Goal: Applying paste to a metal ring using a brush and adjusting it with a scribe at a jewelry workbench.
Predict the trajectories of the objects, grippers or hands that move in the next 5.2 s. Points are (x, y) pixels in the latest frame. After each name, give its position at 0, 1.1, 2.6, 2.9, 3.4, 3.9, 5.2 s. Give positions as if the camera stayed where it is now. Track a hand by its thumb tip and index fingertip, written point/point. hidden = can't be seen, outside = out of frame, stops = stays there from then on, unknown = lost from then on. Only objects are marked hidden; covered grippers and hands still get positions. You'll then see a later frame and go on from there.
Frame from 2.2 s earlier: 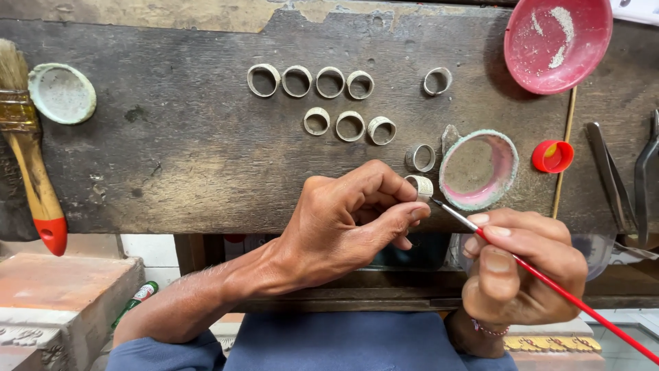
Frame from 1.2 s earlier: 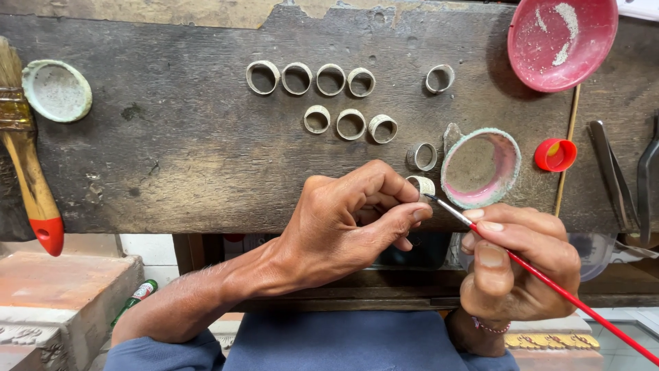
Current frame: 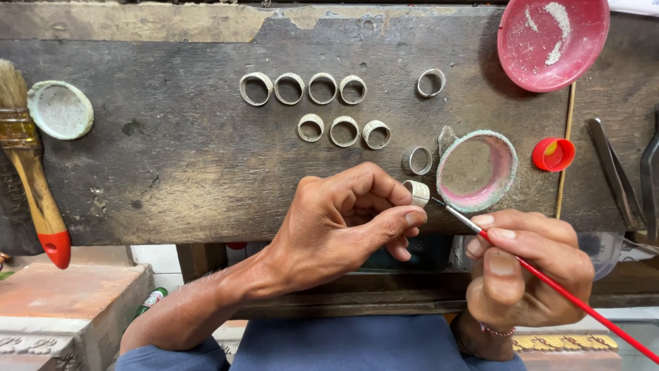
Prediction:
thin red-handled brush: (546, 280) (561, 237) (544, 277) (543, 276) (541, 277) (542, 277) (564, 251)
right hand: (502, 245)/(508, 241) (515, 203)/(512, 201) (499, 240)/(498, 236) (498, 241)/(499, 237) (497, 241)/(497, 239) (503, 242)/(501, 239) (517, 214)/(515, 207)

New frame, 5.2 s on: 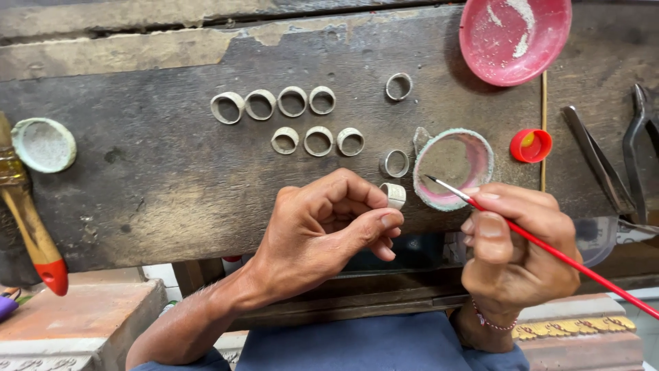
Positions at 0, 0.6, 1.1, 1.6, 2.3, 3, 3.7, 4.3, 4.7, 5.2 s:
thin red-handled brush: (542, 244) (538, 240) (532, 269) (525, 273) (524, 274) (524, 271) (526, 276) (544, 251) (540, 246) (539, 246)
right hand: (493, 210)/(493, 202) (489, 202)/(485, 197) (500, 242)/(501, 238) (483, 241)/(482, 238) (483, 241)/(483, 238) (483, 241)/(484, 238) (482, 242)/(479, 238) (498, 217)/(499, 208) (492, 207)/(488, 201) (492, 213)/(493, 203)

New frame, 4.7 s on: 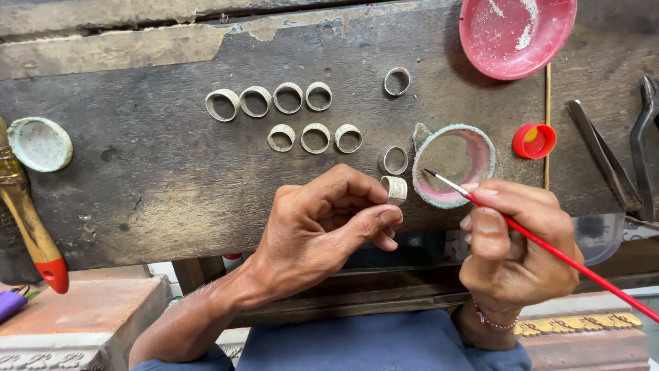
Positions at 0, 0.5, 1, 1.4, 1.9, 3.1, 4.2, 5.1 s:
thin red-handled brush: (542, 244) (540, 245) (530, 278) (528, 276) (525, 278) (527, 272) (524, 282) (520, 282)
right hand: (492, 204)/(488, 198) (493, 210)/(494, 200) (487, 243)/(485, 241) (477, 237)/(474, 233) (477, 239)/(474, 236) (483, 237)/(480, 235) (482, 250)/(481, 242) (476, 247)/(476, 242)

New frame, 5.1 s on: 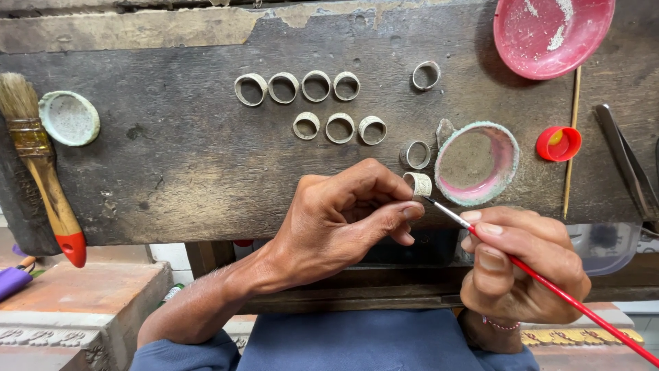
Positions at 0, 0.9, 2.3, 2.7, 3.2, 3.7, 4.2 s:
thin red-handled brush: (542, 280) (542, 279) (554, 283) (551, 281) (553, 274) (572, 252) (562, 245)
right hand: (498, 244)/(497, 239) (502, 246)/(500, 240) (511, 242)/(502, 239) (512, 244)/(507, 241) (520, 243)/(517, 239) (524, 216)/(528, 209) (511, 200)/(509, 197)

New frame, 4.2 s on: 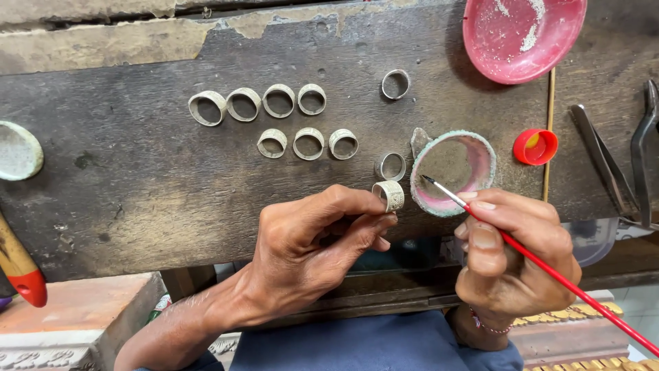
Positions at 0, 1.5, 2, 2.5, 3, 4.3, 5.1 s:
thin red-handled brush: (540, 262) (519, 295) (516, 293) (513, 290) (512, 290) (519, 291) (543, 266)
right hand: (488, 215)/(486, 211) (485, 261)/(484, 253) (482, 260)/(480, 252) (481, 255)/(481, 252) (485, 258)/(484, 253) (485, 248)/(478, 253) (488, 214)/(483, 211)

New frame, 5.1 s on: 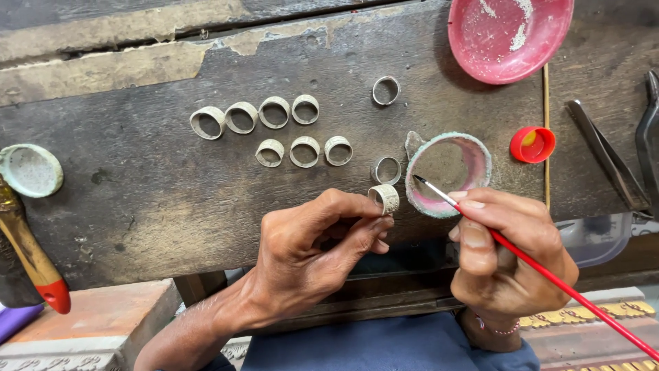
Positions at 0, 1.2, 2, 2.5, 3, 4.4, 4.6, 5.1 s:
thin red-handled brush: (536, 266) (526, 289) (522, 296) (515, 293) (535, 297) (536, 289) (533, 293) (529, 294)
right hand: (481, 215)/(476, 212) (488, 256)/(490, 249) (474, 251)/(474, 251) (479, 256)/(476, 253) (490, 251)/(486, 247) (492, 249)/(494, 247) (485, 256)/(487, 251) (477, 252)/(474, 251)

